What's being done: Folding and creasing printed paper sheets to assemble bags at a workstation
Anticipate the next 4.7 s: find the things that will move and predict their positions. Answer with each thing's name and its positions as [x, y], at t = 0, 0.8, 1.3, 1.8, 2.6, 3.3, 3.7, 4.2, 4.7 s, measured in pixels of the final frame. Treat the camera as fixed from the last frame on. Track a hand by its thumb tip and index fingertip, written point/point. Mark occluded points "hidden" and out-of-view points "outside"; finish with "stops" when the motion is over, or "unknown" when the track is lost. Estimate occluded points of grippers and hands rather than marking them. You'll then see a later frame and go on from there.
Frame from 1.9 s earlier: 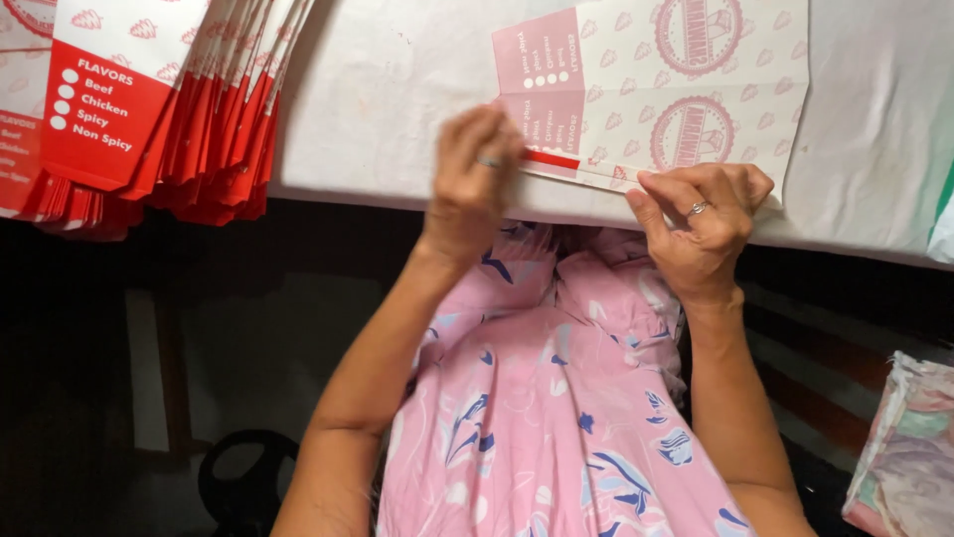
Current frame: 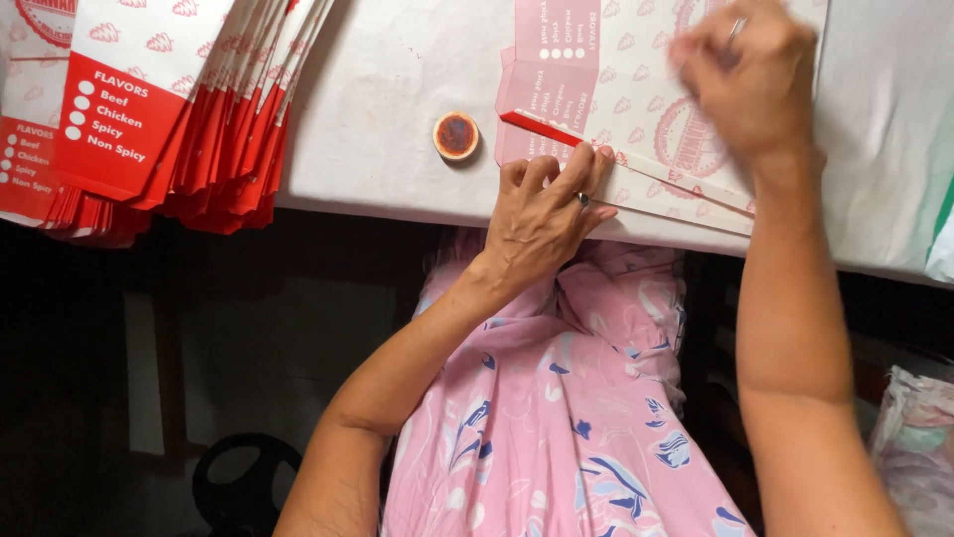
red and white printed paper bag sheet: [656, 107] [658, 121] [659, 126] [668, 131] [667, 132] [666, 131] [664, 130] [668, 134] [689, 130]
small round jar with dark red top: [456, 136] [456, 136] [456, 136] [456, 136] [456, 136] [456, 136] [456, 136] [499, 111] [543, 86]
left hand: [618, 207]/[604, 149] [618, 207]/[602, 151] [549, 120]/[552, 131] [551, 119]/[546, 137] [549, 121]/[541, 144] [576, 146]/[590, 148] [633, 249]/[646, 154] [633, 251]/[629, 171] [632, 248]/[625, 180]
right hand: [682, 47]/[683, 80] [636, 148]/[645, 155] [636, 155]/[636, 166] [721, 189]/[716, 195] [736, 190]/[721, 200] [694, 210]/[695, 189] [678, 191]/[685, 198] [504, 135]/[486, 124] [536, 91]/[537, 68]

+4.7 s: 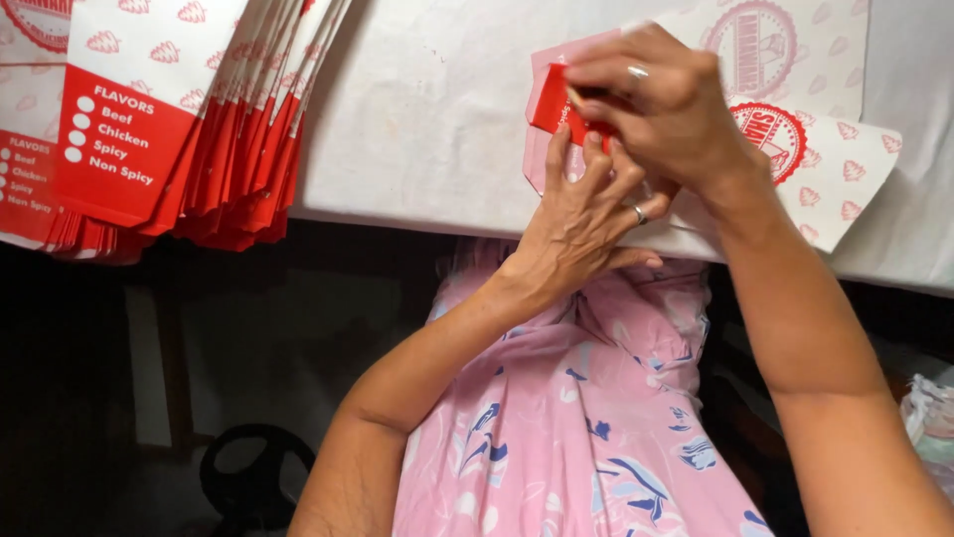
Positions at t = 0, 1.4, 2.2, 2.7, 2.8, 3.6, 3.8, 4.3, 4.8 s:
red and white printed paper bag sheet: [730, 142] [708, 144] [758, 144] [718, 149] [716, 148] [149, 76] [137, 90] [147, 84] [147, 84]
red and white printed paper bag sheet: [713, 72] [713, 72] [713, 72] [713, 72] [713, 72] [713, 72] [713, 72] [713, 72] [721, 135]
small round jar with dark red top: [581, 98] [914, 150] [600, 97] [922, 150] [940, 164] [934, 168] [939, 171] [951, 180] [951, 180]
left hand: [662, 263]/[659, 193] [666, 263]/[688, 173] [666, 261]/[674, 185] [626, 203]/[685, 167] [625, 180]/[684, 165] [149, 36]/[111, 80] [249, 123]/[114, 84] [399, 105]/[315, 90] [618, 197]/[614, 202]
right hand: [570, 100]/[574, 77] [885, 147]/[911, 126] [576, 108]/[581, 85] [893, 148]/[920, 124] [914, 169]/[938, 137] [925, 168]/[940, 142] [924, 171]/[947, 142] [741, 224]/[759, 217] [714, 226]/[730, 219]

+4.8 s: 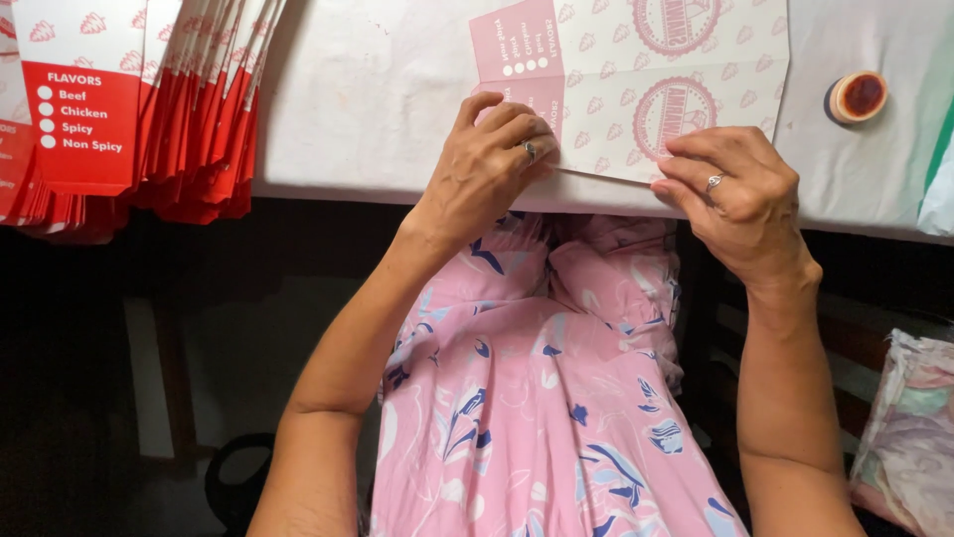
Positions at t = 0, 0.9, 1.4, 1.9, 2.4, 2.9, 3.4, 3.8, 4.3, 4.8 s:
left hand: [556, 149]/[551, 152] [563, 149]/[554, 149] [561, 148]/[552, 148] [557, 144]/[552, 150] [555, 147]/[554, 144] [551, 145]/[550, 144] [545, 139]/[549, 144] [542, 156]/[544, 140] [502, 139]/[494, 139] [501, 128]/[490, 135]
right hand: [651, 171]/[662, 161] [642, 176]/[664, 165] [650, 170]/[663, 168] [656, 154]/[666, 162] [583, 170]/[605, 156] [588, 159]/[605, 155] [576, 157]/[596, 151] [563, 147]/[573, 153] [563, 149]/[573, 156] [566, 148]/[586, 147]

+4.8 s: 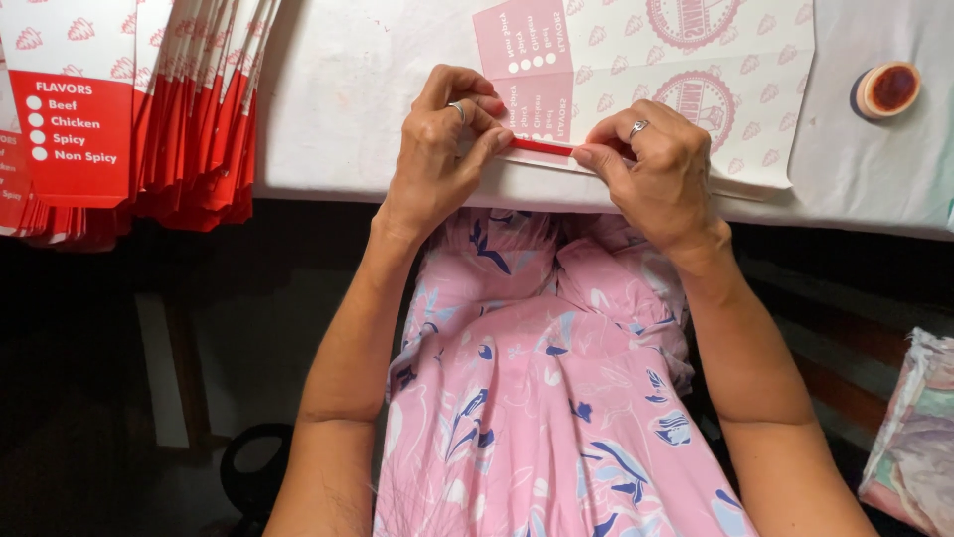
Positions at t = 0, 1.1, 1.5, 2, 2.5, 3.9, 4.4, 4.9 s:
small round jar with dark red top: [887, 90] [887, 90] [887, 90] [887, 90] [887, 90] [887, 90] [887, 90] [697, 154]
left hand: [507, 126]/[496, 134] [497, 117]/[474, 108] [533, 142]/[535, 144] [543, 183]/[572, 147] [581, 230]/[591, 147] [525, 173]/[617, 144] [544, 195]/[617, 145] [567, 225]/[617, 146]
right hand: [575, 146]/[596, 145] [576, 146]/[598, 147] [574, 145]/[595, 147] [625, 149]/[644, 152] [631, 152]/[653, 151] [712, 160]/[739, 166] [781, 171]/[789, 160] [680, 154]/[694, 137]

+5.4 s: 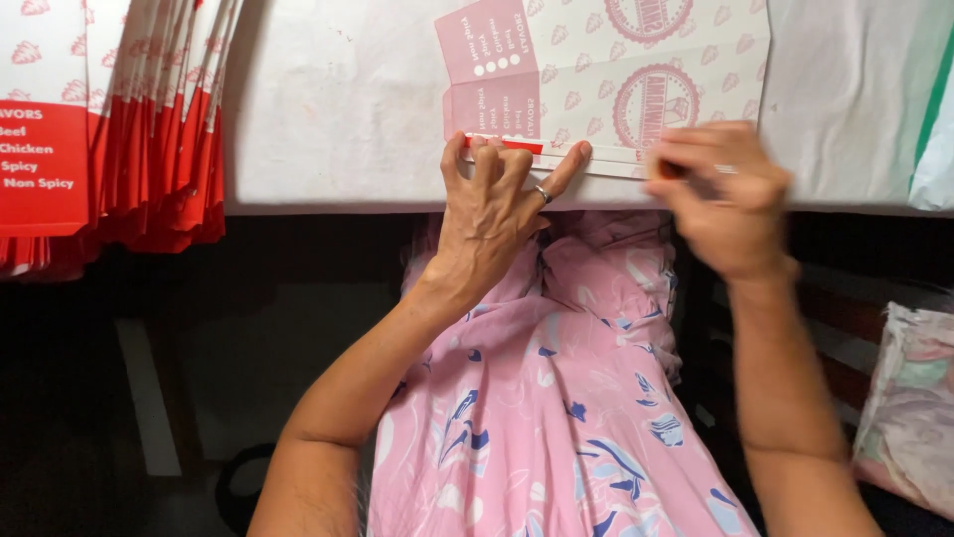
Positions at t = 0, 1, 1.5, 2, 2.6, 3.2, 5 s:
red and white printed paper bag sheet: [613, 66] [607, 65] [605, 64] [607, 61] [606, 66] [613, 66] [591, 67]
small round jar with dark red top: [671, 167] [657, 157] [539, 153] [523, 148] hidden hidden [413, 112]
left hand: [535, 213]/[586, 146] [575, 199]/[537, 126] [545, 167]/[564, 142] [556, 175]/[558, 132] [428, 133]/[437, 106] [416, 135]/[417, 101] [588, 192]/[566, 131]
right hand: [648, 168]/[662, 147] [635, 179]/[685, 114] [537, 167]/[562, 101] [591, 181]/[599, 160] [595, 174]/[605, 165] [604, 156]/[605, 153] outside/[676, 5]

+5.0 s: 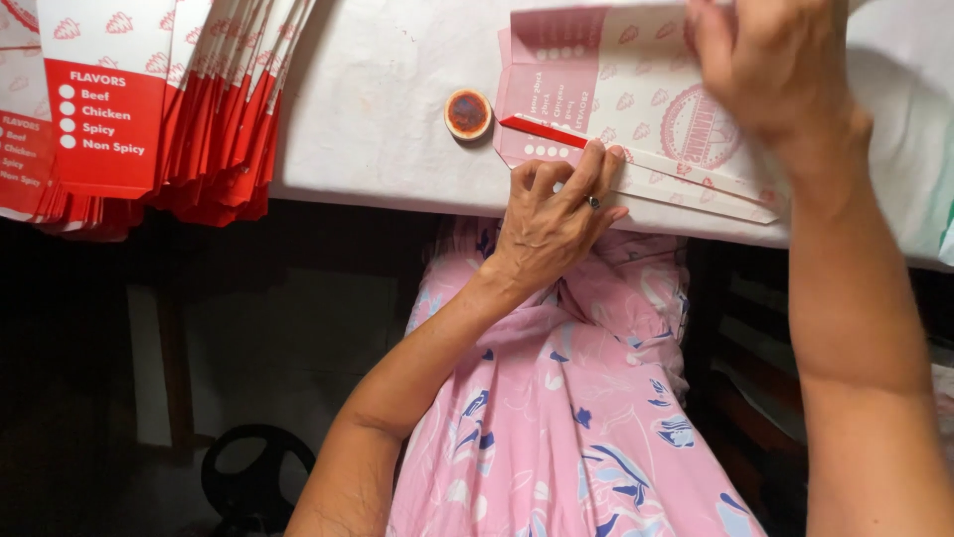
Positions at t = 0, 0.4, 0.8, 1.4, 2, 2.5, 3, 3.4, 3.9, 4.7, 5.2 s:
red and white printed paper bag sheet: [648, 90] [667, 117] [665, 120] [669, 124] [671, 125] [673, 124] [671, 122] [671, 122] [671, 123] [725, 119] [690, 113]
small round jar with dark red top: [468, 113] [468, 113] [468, 113] [468, 113] [468, 113] [468, 113] [468, 113] [468, 113] [468, 113] [574, 102] [520, 77]
left hand: [630, 209]/[615, 148] [628, 206]/[615, 156] [565, 140]/[565, 148] [557, 126]/[557, 142] [557, 124]/[566, 138] [567, 132]/[569, 145] [571, 135]/[589, 141] [587, 136]/[589, 135] [643, 221]/[661, 146] [617, 205]/[628, 182] [649, 229]/[653, 176]
right hand: [706, 17]/[740, 40] [646, 146]/[651, 158] [647, 147]/[644, 153] [710, 171]/[712, 179] [740, 173]/[741, 177] [749, 178]/[755, 187] [762, 174]/[745, 180] [761, 179]/[742, 181] [697, 217]/[713, 182] [560, 109]/[554, 97] [500, 84]/[502, 67]

